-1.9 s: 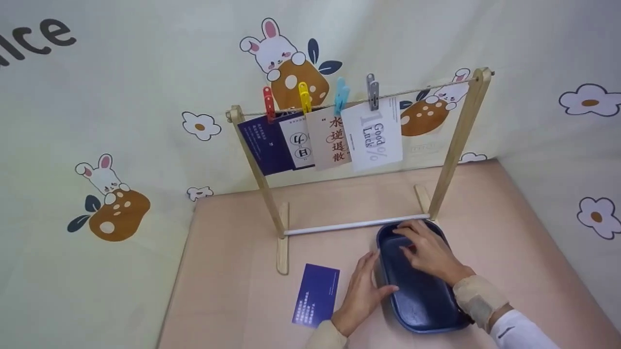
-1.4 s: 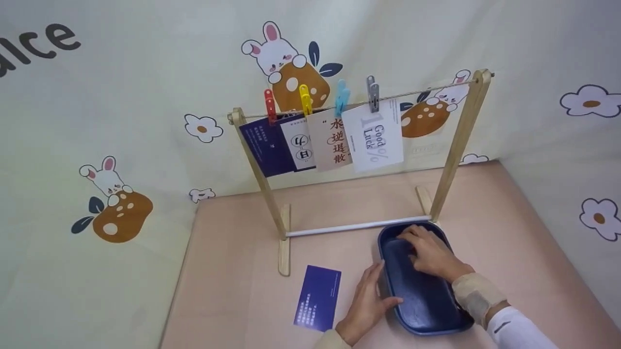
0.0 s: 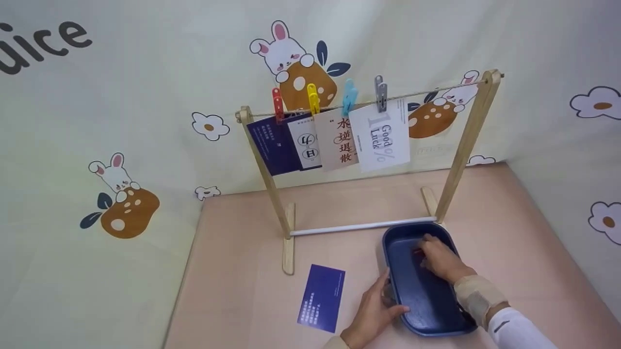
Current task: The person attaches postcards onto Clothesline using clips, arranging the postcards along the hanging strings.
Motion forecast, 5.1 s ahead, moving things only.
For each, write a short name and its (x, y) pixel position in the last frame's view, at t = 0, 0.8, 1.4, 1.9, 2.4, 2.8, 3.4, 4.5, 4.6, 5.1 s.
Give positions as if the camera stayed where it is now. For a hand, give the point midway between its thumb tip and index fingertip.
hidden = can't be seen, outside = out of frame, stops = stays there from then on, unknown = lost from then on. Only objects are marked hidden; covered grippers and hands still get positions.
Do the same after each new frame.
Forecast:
red clothespin: (418, 252) (418, 248) (414, 245) (408, 240) (403, 240) (400, 244) (398, 256) (399, 269) stops
left hand: (394, 290) (394, 291) (393, 290) (387, 291) (365, 288) (343, 286) (305, 289) (310, 299) (307, 299) (309, 294)
right hand: (415, 259) (411, 251) (406, 248) (402, 243) (394, 243) (391, 247) (387, 258) (390, 273) stops

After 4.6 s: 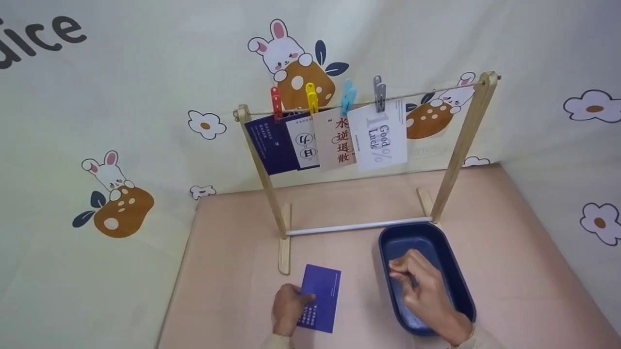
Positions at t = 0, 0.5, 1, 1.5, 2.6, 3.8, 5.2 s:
dark blue postcard with white text: (319, 298) (322, 294) (333, 270) (345, 235) (399, 171) (417, 136) (420, 129)
red clothespin: (395, 269) (395, 268) (401, 254) (414, 222) (426, 163) (442, 84) (437, 80)
left hand: (303, 298) (305, 294) (316, 272) (327, 241) (378, 181) (400, 145) (404, 137)
right hand: (386, 273) (386, 272) (394, 257) (408, 224) (428, 158) (442, 72) (434, 70)

